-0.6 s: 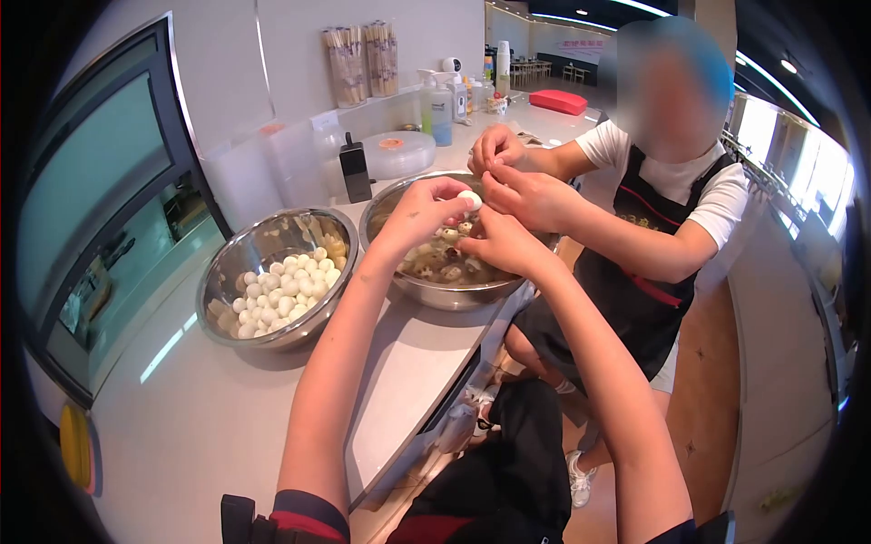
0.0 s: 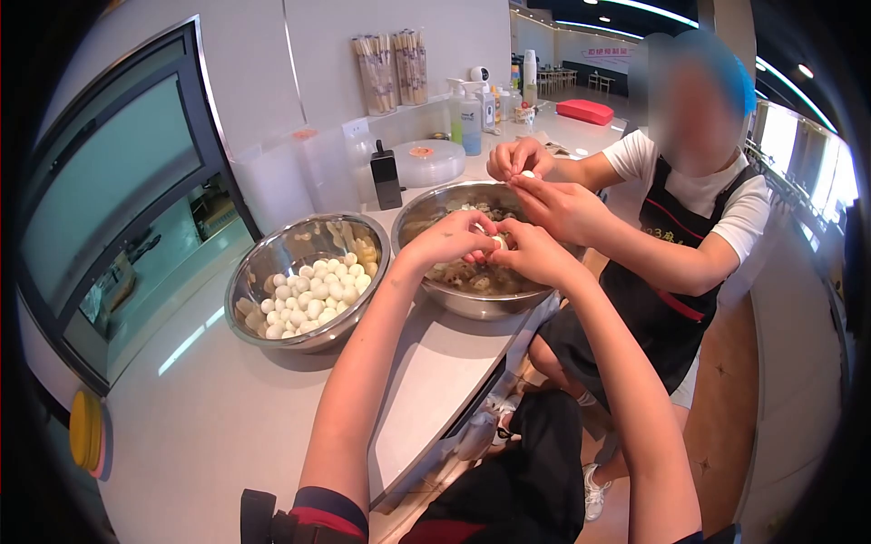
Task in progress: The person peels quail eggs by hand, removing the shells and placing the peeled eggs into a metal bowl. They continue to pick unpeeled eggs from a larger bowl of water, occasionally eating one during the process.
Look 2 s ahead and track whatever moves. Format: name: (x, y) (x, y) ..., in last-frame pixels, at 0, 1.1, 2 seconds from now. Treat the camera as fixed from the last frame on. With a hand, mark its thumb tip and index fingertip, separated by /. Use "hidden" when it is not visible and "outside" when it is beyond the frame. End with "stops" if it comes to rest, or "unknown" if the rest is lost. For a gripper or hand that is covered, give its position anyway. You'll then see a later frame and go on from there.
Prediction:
left hand: (496, 244)/(494, 239) (482, 202)/(467, 224) (477, 254)/(481, 244)

